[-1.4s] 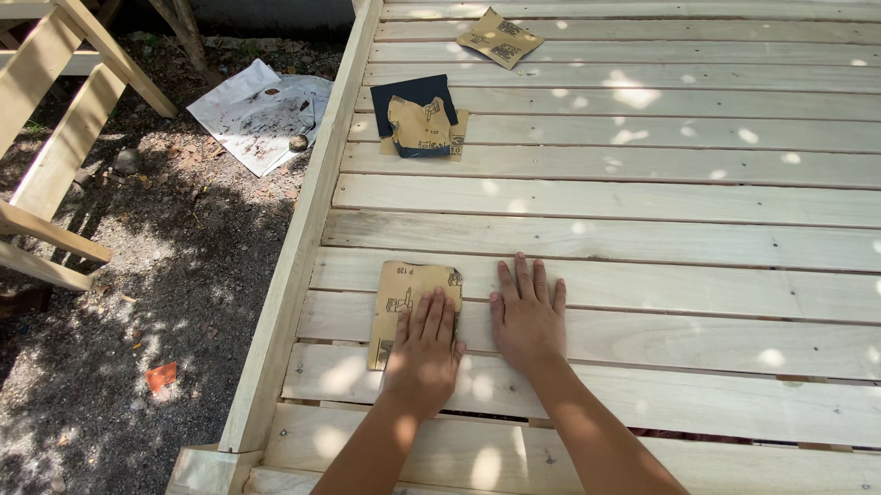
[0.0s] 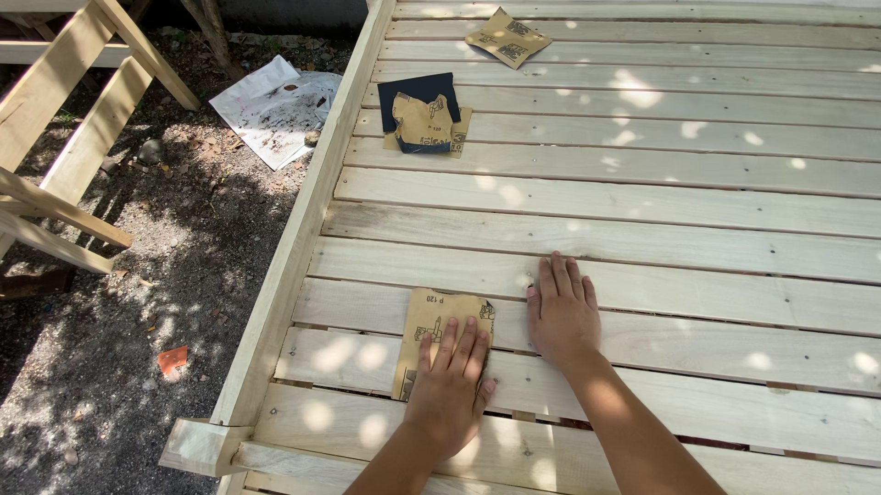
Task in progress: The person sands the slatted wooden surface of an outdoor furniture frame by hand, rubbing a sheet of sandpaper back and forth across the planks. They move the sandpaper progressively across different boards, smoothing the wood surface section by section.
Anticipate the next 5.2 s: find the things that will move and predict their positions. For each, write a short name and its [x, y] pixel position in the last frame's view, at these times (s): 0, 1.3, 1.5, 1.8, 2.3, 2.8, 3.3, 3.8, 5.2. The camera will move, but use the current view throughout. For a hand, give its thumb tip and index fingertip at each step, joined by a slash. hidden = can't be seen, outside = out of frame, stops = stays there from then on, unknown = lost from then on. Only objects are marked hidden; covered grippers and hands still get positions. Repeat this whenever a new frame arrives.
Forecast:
tan sandpaper sheet: [443, 342] [410, 328] [366, 312] [362, 258] [375, 244] [379, 253] [378, 238] [377, 270] [379, 274]
left hand: [493, 369]/[483, 317] [457, 349]/[446, 306] [412, 328]/[394, 288] [400, 270]/[386, 236] [403, 258]/[391, 222] [395, 308]/[385, 269] [401, 270]/[392, 257] [388, 303]/[388, 259] [381, 312]/[384, 269]
right hand: [530, 289]/[545, 257] [514, 283]/[529, 253] [458, 294]/[471, 261] [438, 283]/[450, 254] [417, 274]/[430, 244] [420, 270]/[433, 240] [403, 273]/[395, 253] [415, 271]/[409, 257] [417, 285]/[392, 265]

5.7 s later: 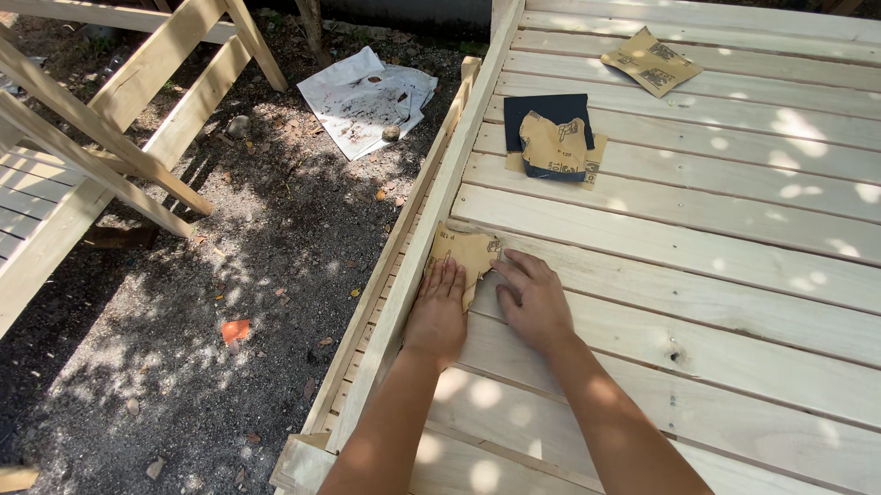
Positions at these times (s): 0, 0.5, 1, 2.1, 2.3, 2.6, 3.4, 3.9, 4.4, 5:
tan sandpaper sheet: [456, 271] [454, 270] [458, 251] [430, 349] [440, 307] [470, 217] [480, 205] [467, 230] [462, 244] [468, 234]
left hand: [461, 305]/[457, 265] [458, 301]/[454, 265] [470, 270]/[461, 233] [431, 404]/[426, 355] [449, 342]/[443, 301] [487, 244]/[474, 207] [488, 240]/[490, 204] [473, 255]/[467, 217] [468, 269]/[458, 230] [466, 271]/[460, 231]
right hand: [500, 291]/[492, 264] [501, 287]/[498, 259] [501, 292]/[501, 261] [510, 282]/[518, 253] [508, 291]/[517, 261] [510, 285]/[526, 253] [514, 259]/[534, 229] stops

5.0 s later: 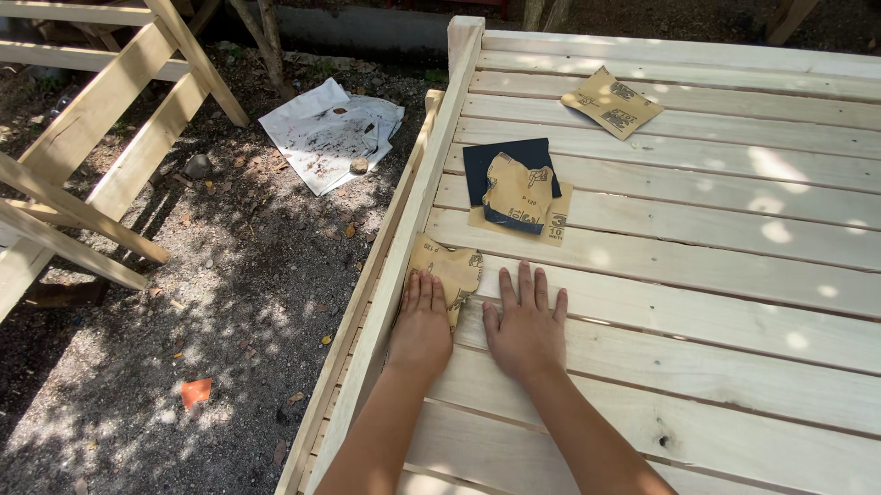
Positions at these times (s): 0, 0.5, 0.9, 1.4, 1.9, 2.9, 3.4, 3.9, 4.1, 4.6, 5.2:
tan sandpaper sheet: [440, 278] [441, 280] [441, 286] [441, 293] [443, 284] [485, 285] [502, 311] [505, 330] [497, 288] [493, 291] [503, 319]
left hand: [441, 318]/[432, 275] [445, 320]/[436, 278] [442, 326]/[438, 280] [442, 333]/[445, 289] [439, 328]/[434, 285] [430, 307]/[423, 265] [425, 285]/[414, 247] [433, 284]/[420, 247] [432, 282]/[419, 245] [427, 276]/[414, 240] [433, 275]/[418, 237]
right hand: [487, 304]/[506, 269] [486, 300]/[503, 265] [484, 302]/[503, 267] [487, 301]/[503, 265] [486, 297]/[504, 261] [462, 329]/[439, 285] [445, 319]/[454, 280] [448, 332]/[458, 289] [438, 279]/[456, 240] [433, 286]/[451, 250] [443, 322]/[452, 278]

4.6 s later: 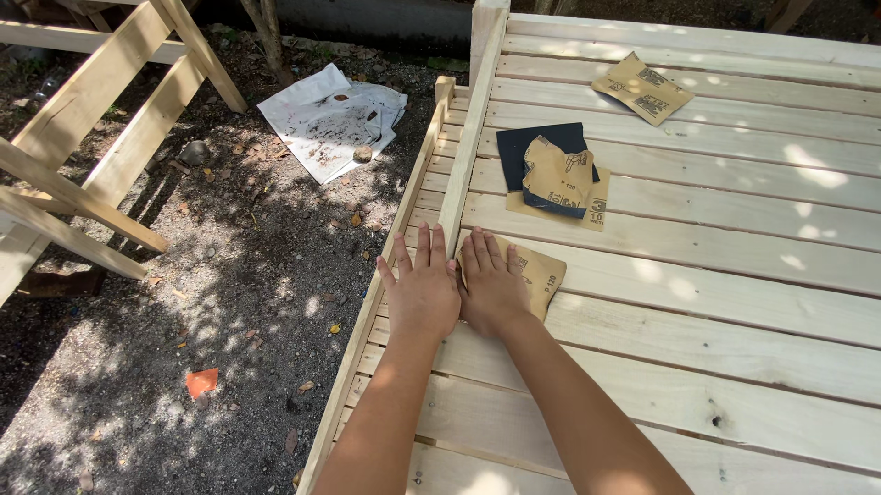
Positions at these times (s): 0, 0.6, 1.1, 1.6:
tan sandpaper sheet: [513, 278] [524, 305] [522, 284] [514, 276]
left hand: [449, 262]/[435, 226] [455, 261]/[439, 223] [442, 241]/[422, 206] [442, 244]/[420, 210]
right hand: [453, 273]/[470, 237] [464, 308]/[471, 264] [466, 280]/[470, 246] [460, 271]/[469, 233]

